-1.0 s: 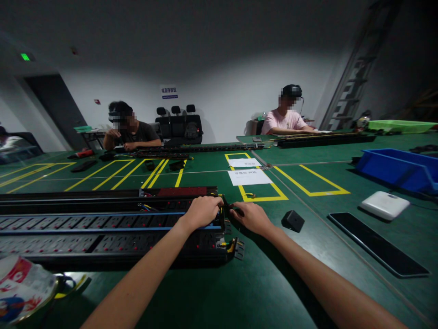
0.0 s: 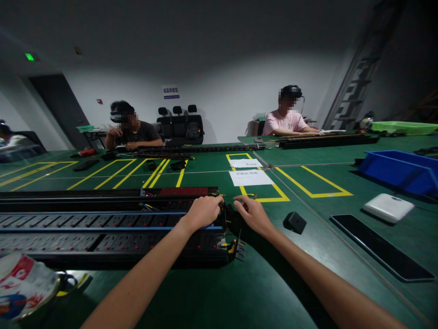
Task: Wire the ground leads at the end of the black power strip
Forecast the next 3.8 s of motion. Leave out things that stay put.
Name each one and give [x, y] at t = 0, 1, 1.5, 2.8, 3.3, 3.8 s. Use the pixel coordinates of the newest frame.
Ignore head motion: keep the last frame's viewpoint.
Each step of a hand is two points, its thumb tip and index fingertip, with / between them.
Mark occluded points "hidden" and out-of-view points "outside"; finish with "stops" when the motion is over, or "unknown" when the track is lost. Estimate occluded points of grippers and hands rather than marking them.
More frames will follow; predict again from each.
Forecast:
right hand: [235, 202]/[233, 201] [231, 204]/[226, 203] [231, 204]/[226, 208] [228, 209]/[222, 203] [228, 210]/[222, 204] [227, 212]/[222, 204]

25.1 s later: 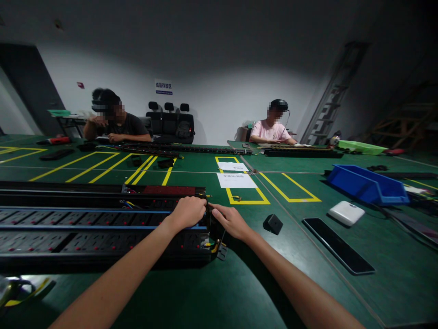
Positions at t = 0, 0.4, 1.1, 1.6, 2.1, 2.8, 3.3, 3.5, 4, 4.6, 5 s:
short yellow-green ground wire: [235, 196] [235, 196] [235, 196] [235, 196] [235, 196] [231, 199] stops
right hand: [213, 211]/[206, 205] [213, 211]/[206, 205] [218, 203]/[209, 201] [218, 204]/[208, 204] [236, 195]/[236, 194] [233, 204]/[232, 201] [234, 204]/[232, 200] [234, 204]/[232, 201] [233, 204]/[231, 202] [233, 202]/[231, 201] [236, 199]/[232, 198]

